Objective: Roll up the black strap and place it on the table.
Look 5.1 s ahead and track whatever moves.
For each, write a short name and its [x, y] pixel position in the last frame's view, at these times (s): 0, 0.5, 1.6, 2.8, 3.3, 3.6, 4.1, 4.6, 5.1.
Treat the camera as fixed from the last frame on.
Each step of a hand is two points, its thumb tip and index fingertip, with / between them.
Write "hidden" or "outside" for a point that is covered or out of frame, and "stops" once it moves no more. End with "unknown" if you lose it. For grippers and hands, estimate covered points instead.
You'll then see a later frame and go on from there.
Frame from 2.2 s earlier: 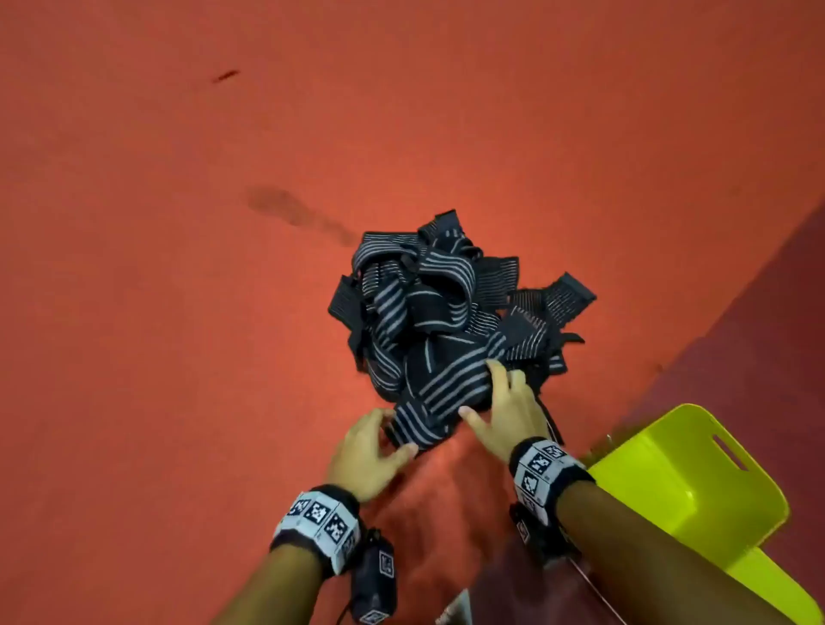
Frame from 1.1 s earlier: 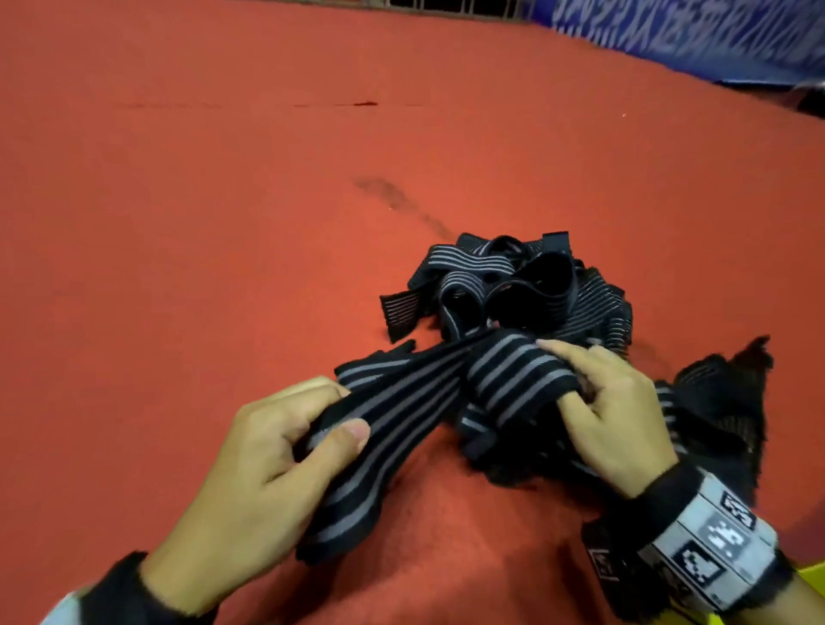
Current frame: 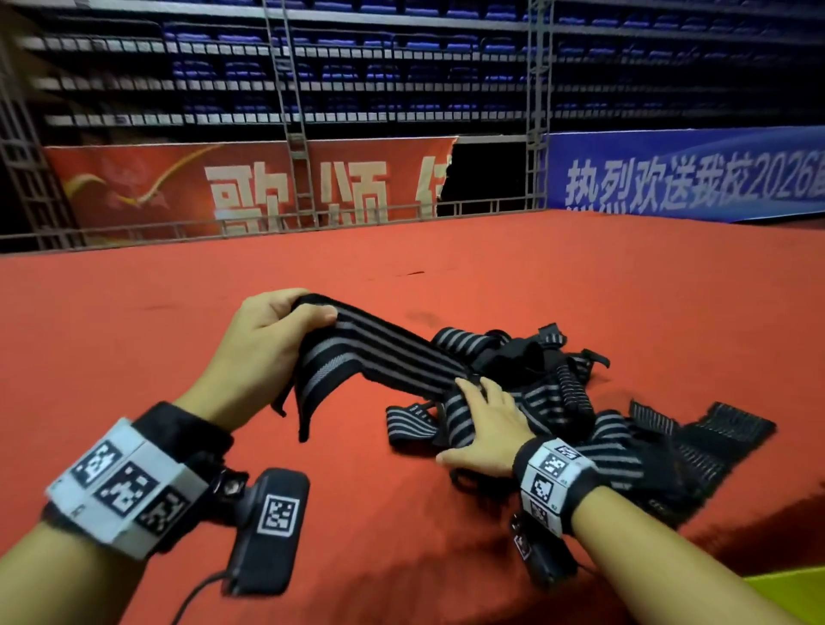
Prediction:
black strap with grey stripes: [367, 354] [331, 319] [449, 409] [198, 393] [231, 470] [281, 474] [312, 458] [240, 449] [191, 422]
black strap with grey stripes and velcro tab: hidden hidden hidden hidden [428, 550] [438, 526] [444, 368] [367, 348] [362, 346]
pile of black striped straps: [554, 412] [513, 427] [543, 425] [498, 440] [522, 432] [522, 432] [507, 461] [479, 476] [498, 454]
left hand: [331, 312]/[339, 324] [250, 259]/[260, 281] [437, 326]/[443, 341] [141, 281]/[151, 300] [242, 393]/[238, 394] [291, 409]/[296, 393] [311, 373]/[322, 338] [294, 315]/[296, 327] [209, 292]/[217, 302]
right hand: [436, 456]/[459, 381] [460, 381]/[463, 369] [464, 356]/[449, 337] [487, 398]/[500, 392] [397, 499]/[442, 489] [419, 490]/[429, 490] [429, 316]/[425, 312] [348, 324]/[354, 308] [500, 398]/[493, 398]

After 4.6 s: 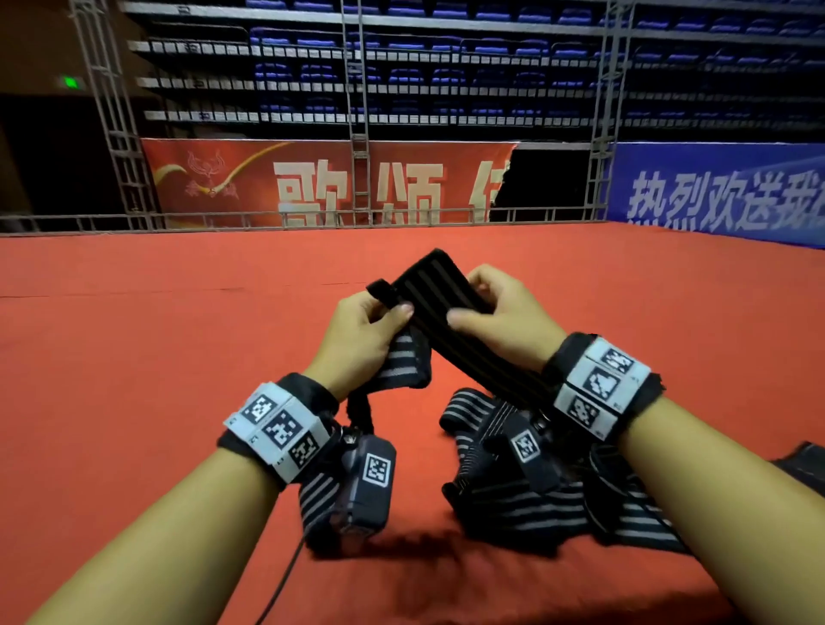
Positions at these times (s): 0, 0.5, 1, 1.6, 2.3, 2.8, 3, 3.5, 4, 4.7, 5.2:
black strap with grey stripes: [355, 419] [312, 390] [242, 411] [299, 466] [371, 478] [343, 450] [344, 430] [342, 407] [294, 421] [275, 412] [299, 424]
black strap with grey stripes and velcro tab: [470, 341] [451, 340] [393, 306] [478, 390] [463, 428] [434, 423] [417, 417] [416, 411] [364, 393] [324, 359] [359, 395]
pile of black striped straps: [561, 477] [562, 462] [546, 457] [547, 460] [555, 451] [540, 427] [523, 434] [482, 471] stops
left hand: [406, 304]/[410, 315] [333, 278]/[340, 287] [258, 305]/[266, 319] [373, 318]/[349, 342] [474, 364]/[470, 362] [414, 325]/[415, 326] [392, 317]/[388, 322] [385, 290]/[389, 292] [322, 319]/[323, 327] [272, 305]/[277, 321] [320, 339]/[325, 339]
right hand: [452, 318]/[460, 303] [574, 406]/[567, 405] [546, 308]/[540, 307] [514, 331]/[509, 334] [516, 384]/[503, 374] [461, 361]/[461, 365] [438, 376]/[456, 376] [410, 307]/[412, 307] [435, 244]/[439, 240] [442, 255]/[440, 251] [401, 293]/[388, 258]

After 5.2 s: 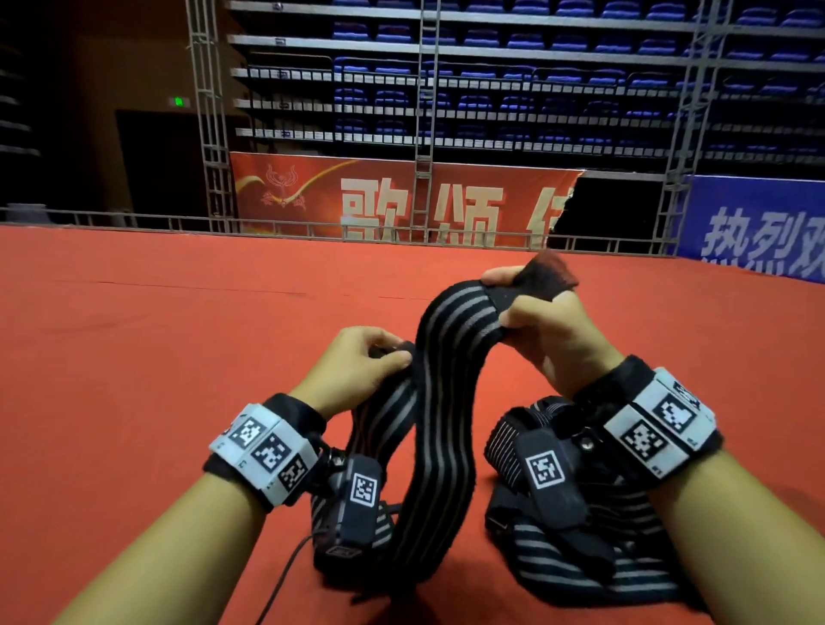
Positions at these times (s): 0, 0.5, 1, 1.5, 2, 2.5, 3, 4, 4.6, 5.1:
black strap with grey stripes: [376, 432] [343, 457] [369, 443] [383, 467] [394, 470] [385, 456] [392, 482] [387, 460] hidden hidden
black strap with grey stripes and velcro tab: [447, 412] [405, 436] [423, 454] [437, 443] [451, 437] [434, 409] [440, 435] [443, 394] [396, 396] [397, 440]
left hand: [404, 352]/[407, 353] [351, 365]/[347, 385] [387, 324]/[388, 323] [412, 339]/[421, 332] [417, 326]/[432, 322] [397, 285]/[434, 286] [414, 307]/[434, 316] [435, 271]/[433, 283] [373, 223]/[380, 225] [408, 299]/[408, 309]
right hand: [499, 317]/[487, 283] [475, 341]/[459, 322] [453, 383]/[432, 336] [438, 349]/[450, 378] [444, 315]/[452, 339] [436, 277]/[446, 311] [439, 304]/[459, 335] [471, 165]/[466, 199] [383, 463]/[375, 423] [435, 244]/[432, 273]

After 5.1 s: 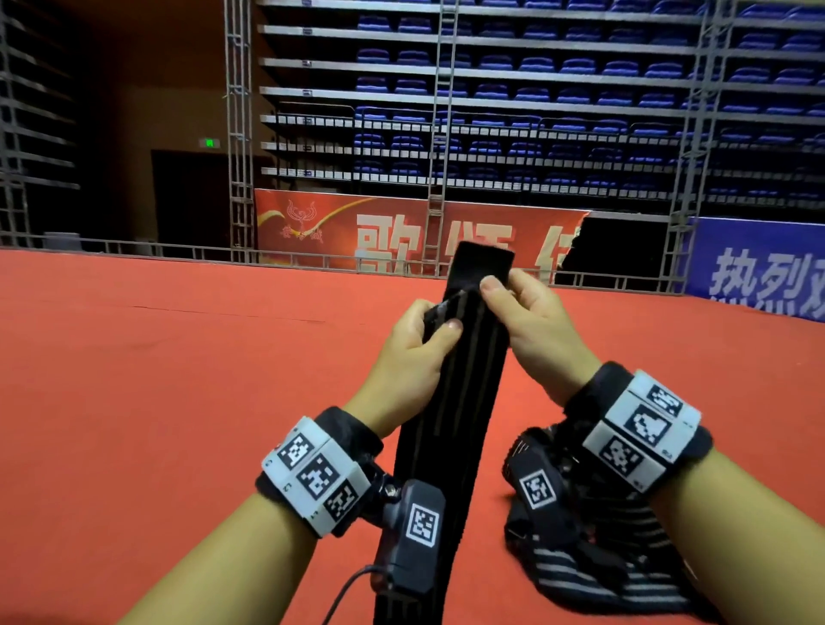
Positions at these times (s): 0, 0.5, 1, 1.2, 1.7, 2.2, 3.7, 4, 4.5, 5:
black strap with grey stripes and velcro tab: [445, 432] [459, 454] [440, 448] [441, 452] [443, 471] [444, 473] [444, 478] [445, 477] [444, 479] [446, 472]
left hand: [454, 319]/[454, 327] [460, 330]/[451, 342] [436, 349]/[434, 356] [438, 357]/[433, 371] [442, 377]/[444, 386] [446, 389]/[449, 397] [444, 398]/[440, 414] [448, 394]/[442, 419] [448, 397]/[441, 411] [447, 391]/[443, 404]
right hand: [478, 277]/[473, 299] [468, 322]/[469, 335] [444, 351]/[443, 348] [445, 360]/[447, 361] [453, 382]/[451, 385] [458, 390]/[460, 393] [452, 390]/[456, 405] [451, 398]/[454, 404] [448, 398]/[448, 405] [449, 399]/[449, 396]

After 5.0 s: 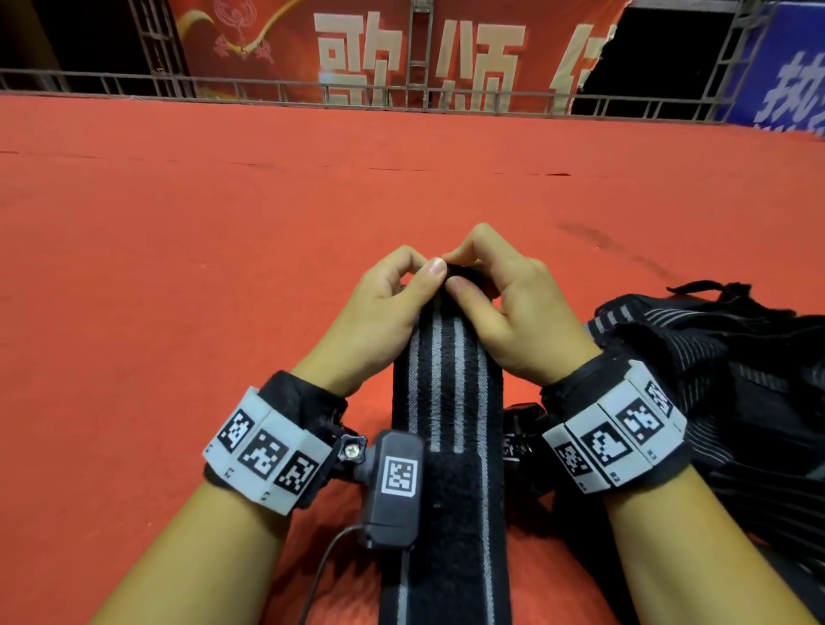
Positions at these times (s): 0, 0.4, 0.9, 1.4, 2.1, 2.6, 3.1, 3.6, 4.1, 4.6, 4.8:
black strap with grey stripes and velcro tab: [447, 432] [442, 436] [438, 430] [441, 425] [446, 415] [444, 411] [436, 406] [435, 402] [437, 392] [441, 395] [437, 388]
left hand: [448, 261]/[439, 288] [447, 274]/[441, 284] [444, 275]/[433, 277] [446, 285]/[432, 273] [446, 283]/[439, 280] [449, 279]/[444, 274] [439, 281]/[431, 267] [439, 285]/[431, 267] [439, 276]/[431, 264] [450, 272]/[430, 252] [444, 277]/[427, 253]
right hand: [452, 279]/[453, 272] [453, 273]/[456, 289] [444, 292]/[440, 282] [446, 300]/[442, 275] [456, 281]/[459, 275] [455, 276]/[450, 275] [448, 284]/[445, 264] [445, 300]/[451, 278] [457, 260]/[450, 263] [449, 279]/[451, 265] [454, 278]/[458, 245]

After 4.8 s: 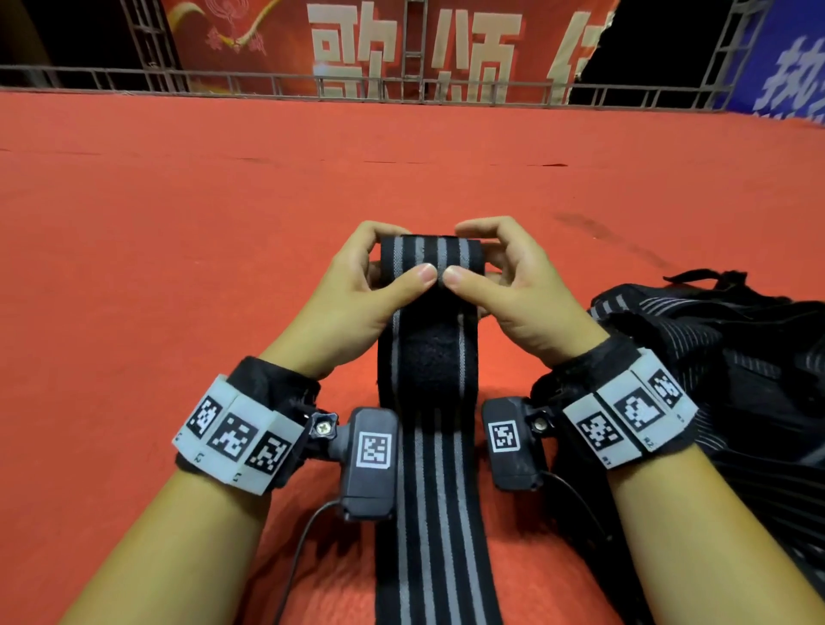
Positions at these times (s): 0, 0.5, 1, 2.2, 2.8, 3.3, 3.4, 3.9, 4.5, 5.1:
black strap with grey stripes and velcro tab: [429, 380] [427, 381] [430, 371] [434, 357] [437, 341] [438, 338] [436, 335] [434, 328] [430, 316] [443, 319]
left hand: [435, 268]/[418, 244] [434, 278]/[424, 250] [426, 258]/[421, 254] [430, 257]/[422, 239] [432, 254]/[430, 231] [422, 247]/[416, 233] [419, 245]/[412, 237] [433, 254]/[425, 232] [436, 258]/[418, 225] [437, 265]/[419, 221]
right hand: [444, 269]/[449, 236] [444, 283]/[444, 263] [441, 276]/[444, 254] [444, 262]/[447, 238] [491, 206]/[418, 247] [441, 278]/[445, 234] [440, 271]/[436, 233] [451, 239]/[445, 237] [447, 259]/[447, 235] [445, 250]/[460, 231]

